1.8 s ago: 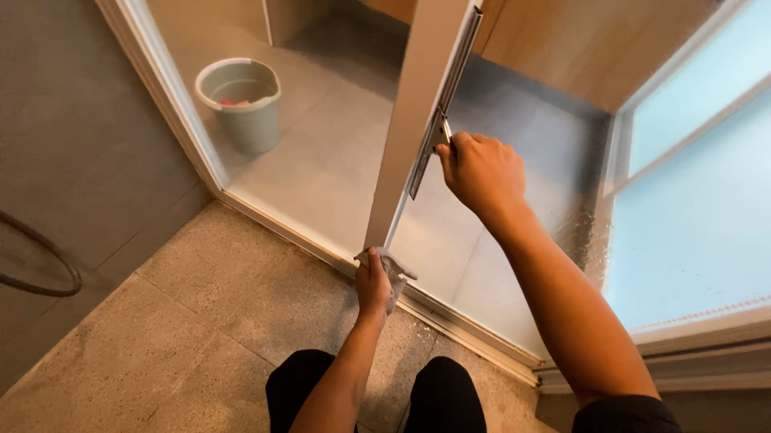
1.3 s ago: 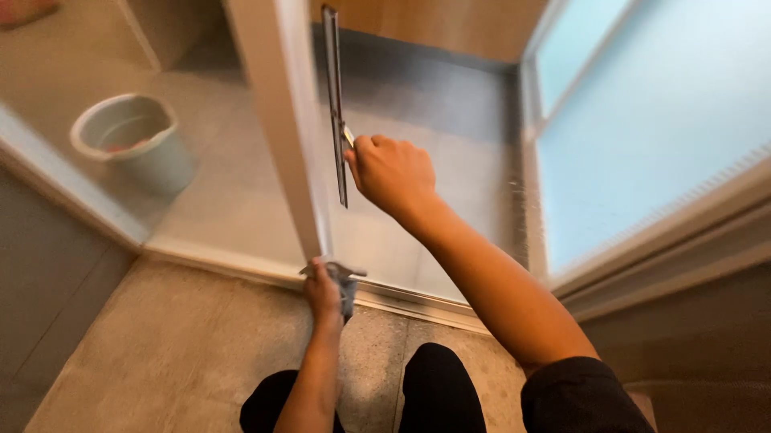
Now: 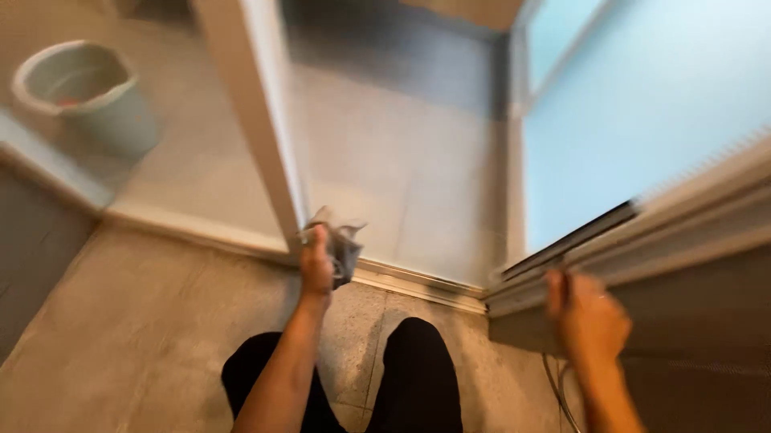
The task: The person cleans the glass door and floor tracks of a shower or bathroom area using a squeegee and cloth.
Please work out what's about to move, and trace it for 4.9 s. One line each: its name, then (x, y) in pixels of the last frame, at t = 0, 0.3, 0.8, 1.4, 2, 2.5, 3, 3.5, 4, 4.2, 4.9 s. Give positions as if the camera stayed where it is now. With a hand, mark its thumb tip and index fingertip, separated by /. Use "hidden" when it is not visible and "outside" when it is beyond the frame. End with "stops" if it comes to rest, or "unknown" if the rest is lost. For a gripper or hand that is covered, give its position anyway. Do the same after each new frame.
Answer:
metal squeegee: (564, 249) (371, 262) (324, 159) (310, 152) (573, 224) (545, 242) (392, 238) (314, 209) (315, 205) (380, 220) (521, 249)
gray cloth: (340, 250) (358, 256) (257, 322) (294, 287) (347, 280) (353, 266) (356, 275) (261, 282) (276, 285) (300, 276) (325, 265)
left hand: (317, 228)/(333, 220) (341, 235)/(365, 243) (293, 269)/(289, 283) (301, 265)/(290, 282) (345, 252)/(339, 272) (356, 240)/(356, 250) (346, 255)/(352, 276) (275, 271)/(271, 292) (293, 277)/(278, 296) (311, 270)/(296, 285) (337, 262)/(329, 255)
right hand: (551, 275)/(566, 282) (380, 290)/(390, 280) (330, 191)/(344, 184) (322, 177)/(335, 176) (565, 243)/(580, 247) (534, 259)/(547, 265) (391, 269)/(399, 261) (322, 228)/(327, 219) (323, 223)/(328, 218) (385, 240)/(389, 233) (511, 259)/(520, 264)

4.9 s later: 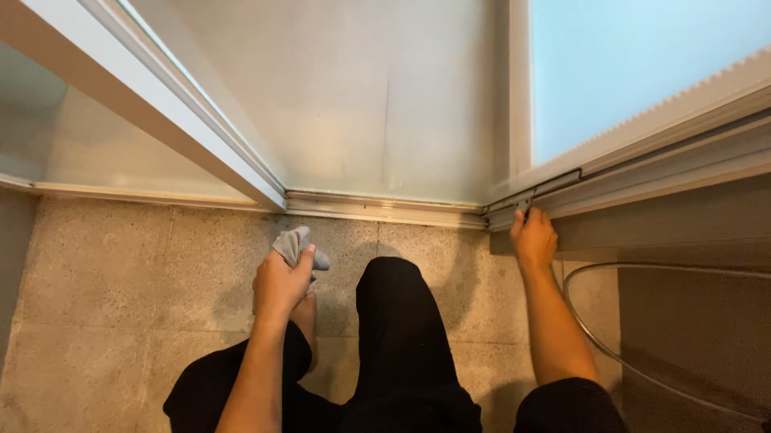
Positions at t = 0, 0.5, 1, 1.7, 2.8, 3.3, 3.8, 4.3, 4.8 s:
metal squeegee: (528, 197) (493, 307) (494, 352) (497, 334) (424, 226) (404, 208) (402, 206) (410, 231) (374, 215)
gray cloth: (298, 249) (449, 205) (514, 168) (420, 180) (351, 194) (301, 190) (293, 189) (287, 190) (281, 187)
sliding glass shower door: (410, 90) (410, 90) (407, 93) (355, 104) (249, 126) (215, 136) (209, 138) (208, 130) (196, 133)
left hand: (311, 246)/(302, 234) (515, 230)/(551, 207) (575, 183)/(620, 166) (493, 176)/(519, 145) (340, 209)/(304, 133) (301, 205)/(248, 132) (290, 204)/(228, 137) (284, 201)/(213, 140) (283, 201)/(209, 144)
right hand: (515, 211)/(526, 214) (481, 320)/(483, 322) (483, 361)/(486, 361) (486, 346)/(496, 340) (426, 238)/(438, 224) (405, 212)/(411, 208) (405, 212)/(411, 205) (405, 231)/(409, 239) (370, 217)/(374, 220)

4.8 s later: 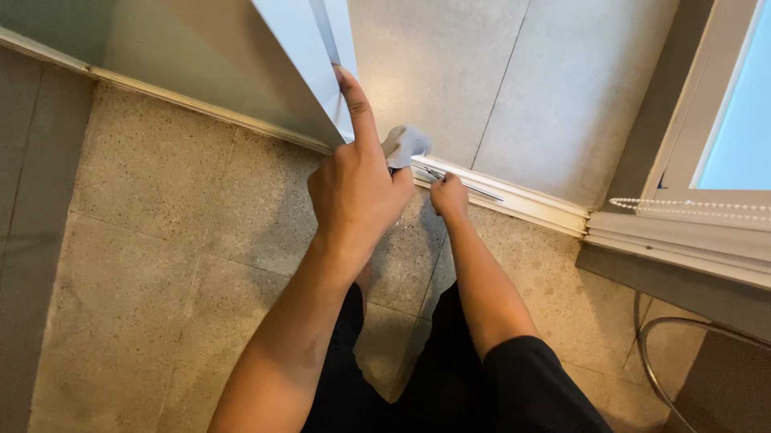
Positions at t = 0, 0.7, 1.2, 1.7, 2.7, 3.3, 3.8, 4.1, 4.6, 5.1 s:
metal squeegee: (443, 178) (441, 173) (437, 163) (433, 180) (442, 160) (448, 183) (450, 163) (440, 171) (445, 163) (446, 168)
sliding glass shower door: (334, 54) (355, 42) stops
left hand: (395, 161)/(331, 70) (390, 162)/(345, 68) (393, 165)/(344, 69) (383, 161)/(343, 65) (383, 159)/(338, 67) (386, 164)/(347, 70) (389, 160)/(348, 69) (386, 166)/(344, 70) (389, 162)/(350, 68) (389, 162)/(353, 66)
right hand: (440, 179)/(442, 183) (433, 176)/(438, 178) (431, 168)/(438, 169) (430, 182)/(436, 182) (439, 165)/(445, 166) (443, 189)/(447, 190) (446, 166)/(452, 167) (441, 173)/(446, 181) (446, 164)/(449, 172) (446, 166)/(450, 179)

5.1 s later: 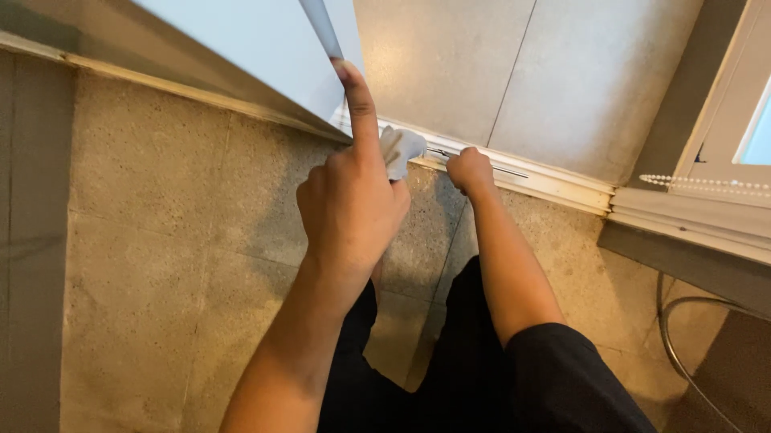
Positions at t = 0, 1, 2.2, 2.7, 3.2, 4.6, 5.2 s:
metal squeegee: (454, 155) (477, 166) (497, 147) (518, 156) (554, 151) (602, 159) (606, 155)
gray cloth: (400, 150) (414, 148) (417, 142) (415, 146) (414, 146) (394, 149) (388, 143)
left hand: (386, 167)/(334, 63) (396, 169)/(350, 61) (408, 154)/(356, 55) (396, 146)/(351, 47) (387, 153)/(348, 41) (362, 154)/(316, 38) (354, 151)/(309, 41)
right hand: (453, 153)/(459, 167) (463, 164)/(471, 172) (472, 158)/(479, 159) (474, 163)/(479, 164) (494, 167)/(498, 166) (545, 179)/(548, 172) (549, 176)/(550, 169)

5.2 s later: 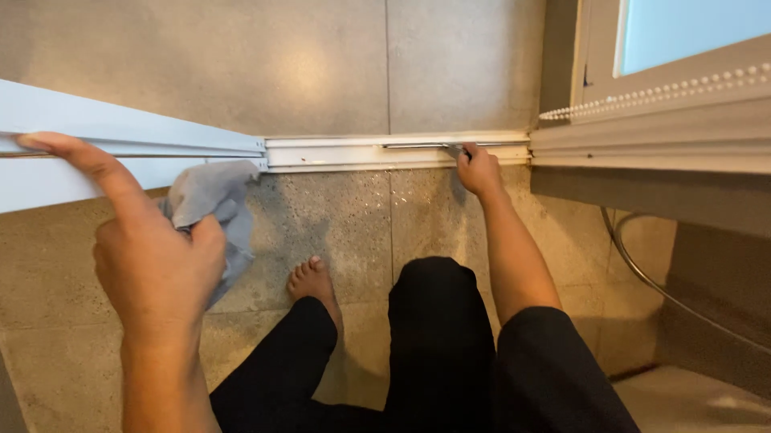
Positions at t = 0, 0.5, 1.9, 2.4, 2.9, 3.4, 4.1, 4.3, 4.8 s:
metal squeegee: (455, 148) (454, 153) (453, 167) (415, 169) (403, 213) (414, 198) stops
gray cloth: (217, 207) (222, 211) (226, 203) (222, 202) (201, 217) (215, 211) (231, 188) (245, 189) (255, 189)
left hand: (187, 224)/(45, 148) (195, 222)/(53, 146) (205, 213)/(68, 136) (219, 203)/(71, 147) (215, 227)/(64, 165) (231, 227)/(94, 157) (241, 207)/(117, 143) (244, 210)/(125, 143) (259, 209)/(146, 135)
right hand: (463, 155)/(465, 147) (461, 159)/(464, 151) (456, 170)/(459, 164) (426, 171)/(433, 164) (417, 227)/(417, 208) (332, 167)/(329, 153) (334, 162)/(326, 160) (340, 172)/(336, 165) (368, 224)/(358, 207)

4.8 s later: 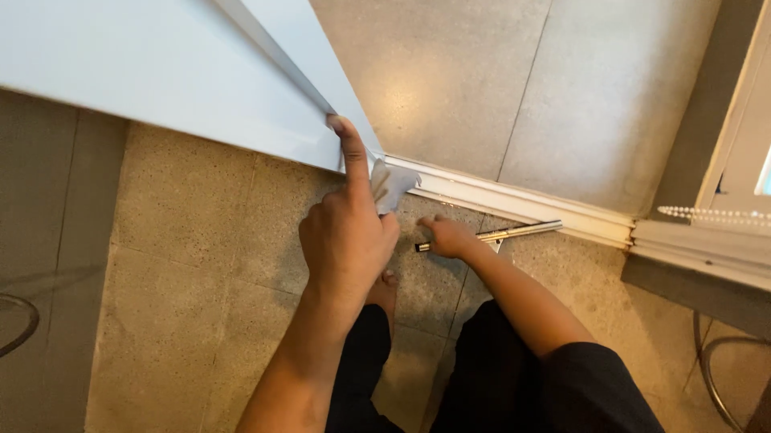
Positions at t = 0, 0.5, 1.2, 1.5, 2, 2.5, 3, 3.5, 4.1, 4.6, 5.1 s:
metal squeegee: (492, 237) (485, 239) (449, 184) (468, 186) (480, 200) (516, 200) (538, 198) (554, 192) (550, 193) (531, 197) (533, 194)
left hand: (381, 205)/(330, 118) (370, 208)/(308, 119) (373, 194)/(316, 109) (371, 196)/(314, 111) (368, 191)/(312, 109) (366, 197)/(309, 108) (364, 193)/(302, 106) (359, 187)/(303, 99) (364, 185)/(315, 95) (368, 186)/(314, 99) (370, 181)/(313, 100)
right hand: (433, 246)/(426, 227) (481, 261)/(498, 237) (445, 189)/(449, 188) (462, 192)/(467, 190) (478, 203)/(483, 199) (509, 209)/(512, 203) (535, 212)/(539, 203) (551, 204)/(555, 195) (547, 204)/(550, 196) (533, 208)/(537, 199) (530, 205)/(533, 201)

